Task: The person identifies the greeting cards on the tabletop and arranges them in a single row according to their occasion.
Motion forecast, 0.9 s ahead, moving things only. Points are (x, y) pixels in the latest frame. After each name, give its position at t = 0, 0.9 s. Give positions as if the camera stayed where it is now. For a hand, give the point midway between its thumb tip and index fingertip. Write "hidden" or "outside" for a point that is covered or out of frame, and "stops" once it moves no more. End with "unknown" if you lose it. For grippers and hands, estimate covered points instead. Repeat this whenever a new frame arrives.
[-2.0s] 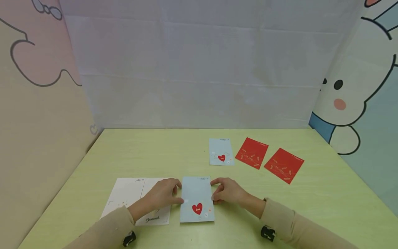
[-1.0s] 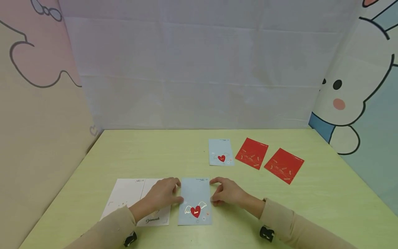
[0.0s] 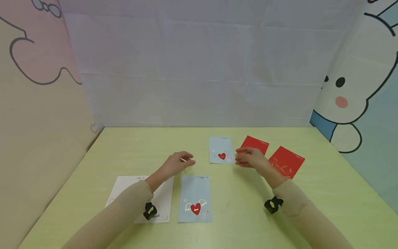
left hand: (193, 160) (203, 155)

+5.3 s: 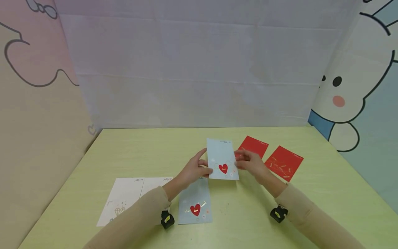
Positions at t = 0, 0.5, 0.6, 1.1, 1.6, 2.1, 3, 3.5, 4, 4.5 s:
light blue greeting card with winged heart: (222, 159) (224, 170) (226, 172) (226, 186) (226, 194) (227, 196) stops
left hand: (209, 159) (210, 168) (212, 171) (211, 186) (210, 195) (210, 198) (210, 196) (210, 196) (209, 194) (217, 175)
right hand: (234, 157) (236, 167) (237, 168) (239, 180) (237, 186) (237, 188) (237, 189) (237, 190) (248, 172) (274, 157)

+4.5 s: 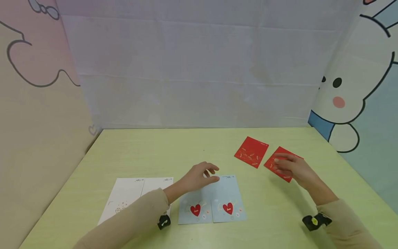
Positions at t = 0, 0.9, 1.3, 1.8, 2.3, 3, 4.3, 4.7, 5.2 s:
left hand: (217, 175) (235, 160) (242, 159) (257, 160) (266, 162) (267, 163) (267, 163) (271, 166) (270, 165)
right hand: (275, 158) (293, 154) (298, 157) (303, 160) (304, 164) (304, 165) (300, 166) (295, 167) (293, 166)

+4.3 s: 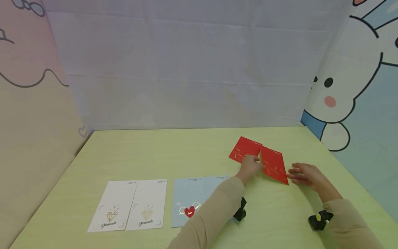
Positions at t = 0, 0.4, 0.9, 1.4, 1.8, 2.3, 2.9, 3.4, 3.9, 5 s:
red greeting card with gold pattern: (274, 165) (275, 167) (275, 166) (271, 170) (268, 173) (264, 177) (261, 185) (259, 193) (257, 195) (256, 196)
left hand: (261, 163) (265, 166) (264, 165) (258, 167) (255, 171) (251, 176) (248, 188) (244, 200) stops
right hand: (293, 165) (289, 166) (287, 166) (282, 167) (279, 170) (275, 172) (273, 178) (269, 185) stops

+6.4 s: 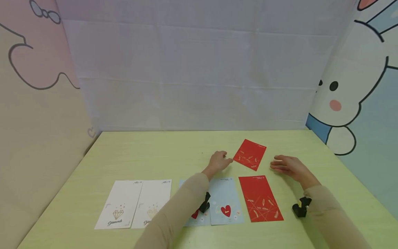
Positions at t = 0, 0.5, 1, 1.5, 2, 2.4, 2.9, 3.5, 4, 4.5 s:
red greeting card with gold pattern: (250, 154) (250, 154) (251, 155) (250, 154) (249, 154) (249, 155) (251, 154) (262, 157) (274, 164) (281, 171)
left hand: (229, 156) (235, 155) (235, 154) (235, 154) (237, 156) (239, 157) (241, 156) (252, 159) (261, 165) (266, 166)
right hand: (275, 157) (270, 156) (266, 156) (266, 156) (265, 157) (263, 158) (263, 158) (274, 158) (284, 163) (292, 170)

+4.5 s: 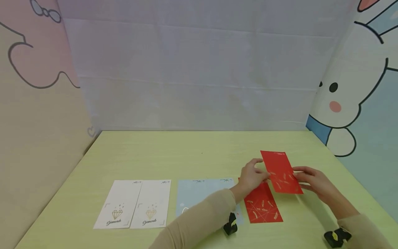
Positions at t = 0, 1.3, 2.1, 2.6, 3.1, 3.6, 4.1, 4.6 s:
red greeting card with gold pattern: (281, 172) (291, 193) (290, 197) stops
left hand: (266, 167) (274, 197) stops
right hand: (292, 171) (300, 185) (300, 189) (301, 190) (298, 187) stops

